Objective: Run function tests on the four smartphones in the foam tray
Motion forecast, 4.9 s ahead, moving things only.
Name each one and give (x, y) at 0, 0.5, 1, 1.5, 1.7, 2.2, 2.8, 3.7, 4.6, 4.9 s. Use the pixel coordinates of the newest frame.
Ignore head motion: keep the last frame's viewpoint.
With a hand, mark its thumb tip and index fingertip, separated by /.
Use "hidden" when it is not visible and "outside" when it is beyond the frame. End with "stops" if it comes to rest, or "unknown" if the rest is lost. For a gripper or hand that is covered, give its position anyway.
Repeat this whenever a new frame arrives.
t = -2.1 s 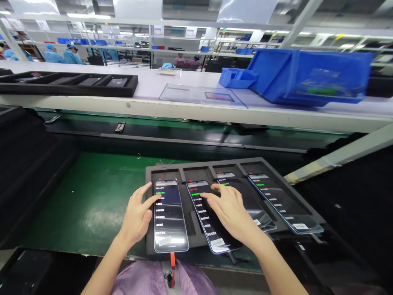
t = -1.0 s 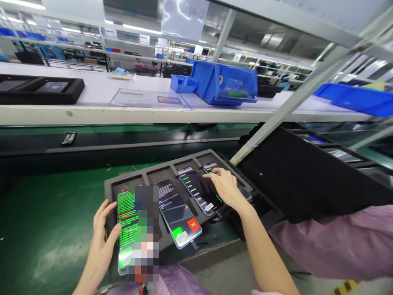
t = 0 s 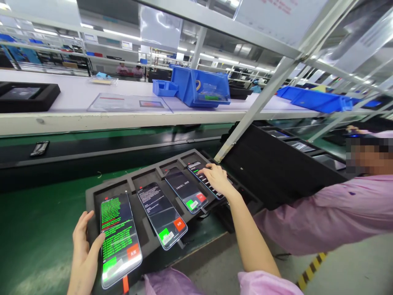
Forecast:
left hand: (100, 227)/(90, 210) (107, 253)/(93, 225) (104, 252)/(90, 224) (98, 245)/(96, 224) (99, 237)/(105, 220) (99, 235)/(106, 218) (99, 236)/(105, 218) (96, 237)/(103, 220) (96, 242)/(92, 222) (102, 251)/(85, 227)
right hand: (205, 170)/(197, 172) (230, 191)/(218, 193) (202, 211)/(190, 206) (176, 220)/(165, 218) (177, 198)/(168, 198) (169, 188)/(161, 190) (180, 179)/(173, 182) (205, 168)/(196, 171) (195, 211)/(184, 207) (186, 218)/(174, 215)

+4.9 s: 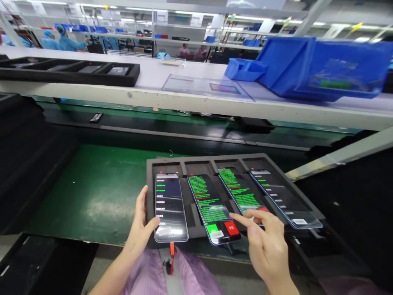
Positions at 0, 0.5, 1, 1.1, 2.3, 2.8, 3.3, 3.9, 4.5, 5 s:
left hand: (156, 212)/(144, 187) (159, 218)/(147, 191) (156, 209)/(148, 187) (154, 201)/(144, 180) (154, 188)/(142, 169) (156, 187)/(147, 170) (156, 188)/(146, 170) (157, 187)/(146, 169) (162, 216)/(149, 188) (161, 216)/(149, 189)
right hand: (249, 226)/(229, 215) (247, 240)/(226, 230) (264, 232)/(244, 215) (251, 228)/(233, 213) (265, 190)/(246, 190) (303, 189)/(277, 190) (300, 213)/(273, 211) (289, 189)/(269, 187) (330, 225)/(299, 218) (280, 239)/(255, 224)

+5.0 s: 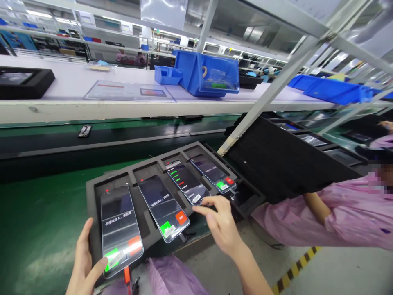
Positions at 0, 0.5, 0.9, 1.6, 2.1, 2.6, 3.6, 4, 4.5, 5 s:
right hand: (210, 211)/(195, 207) (185, 226)/(170, 222) (178, 214)/(167, 213) (174, 213)/(165, 214) (188, 207)/(177, 205) (203, 194)/(192, 190) (203, 187)/(211, 172) (196, 186)/(209, 170) (198, 184)/(209, 168) (202, 184)/(212, 169)

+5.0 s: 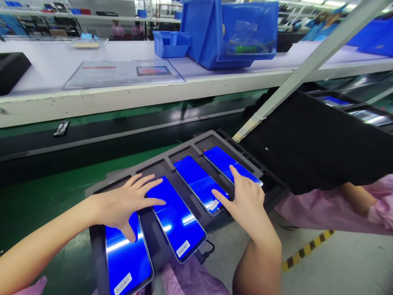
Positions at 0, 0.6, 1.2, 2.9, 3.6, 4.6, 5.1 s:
left hand: (135, 243)/(165, 203) (131, 242)/(163, 203) (137, 215)/(149, 187) unknown
right hand: (219, 186)/(231, 166) (218, 186)/(232, 166) (269, 189)/(250, 178) (185, 225)/(179, 221) (187, 223)/(175, 214) (224, 201)/(209, 197) (253, 188)/(236, 180)

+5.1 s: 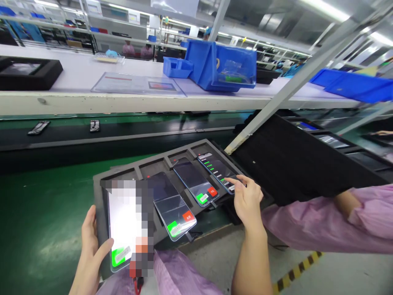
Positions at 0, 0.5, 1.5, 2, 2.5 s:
left hand: (112, 227)/(92, 205) (116, 235)/(94, 209) (120, 241)/(96, 211) (119, 240)/(97, 211) (117, 238)/(97, 212)
right hand: (237, 184)/(225, 180) (254, 191)/(236, 187) (246, 192)/(232, 186) (240, 193)/(228, 188) (197, 221)/(182, 216)

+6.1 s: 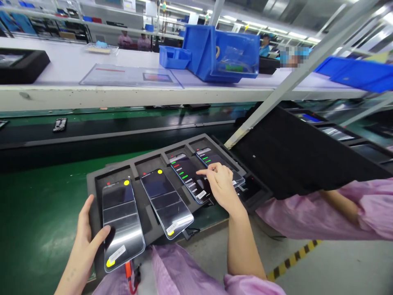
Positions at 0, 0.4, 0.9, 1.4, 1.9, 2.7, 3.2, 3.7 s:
left hand: (109, 217)/(92, 195) (109, 215)/(90, 195) (106, 212)/(91, 193) (92, 213)/(78, 193) (100, 223)/(114, 212) (150, 206)/(160, 206) (105, 191)/(110, 190) (136, 168)/(140, 162)
right hand: (207, 171)/(195, 174) (228, 170)/(213, 174) (227, 152)/(217, 158) (241, 167)/(225, 169) (232, 169)/(221, 173) (209, 181)/(198, 180) (207, 170)/(201, 168) (233, 158)/(231, 153)

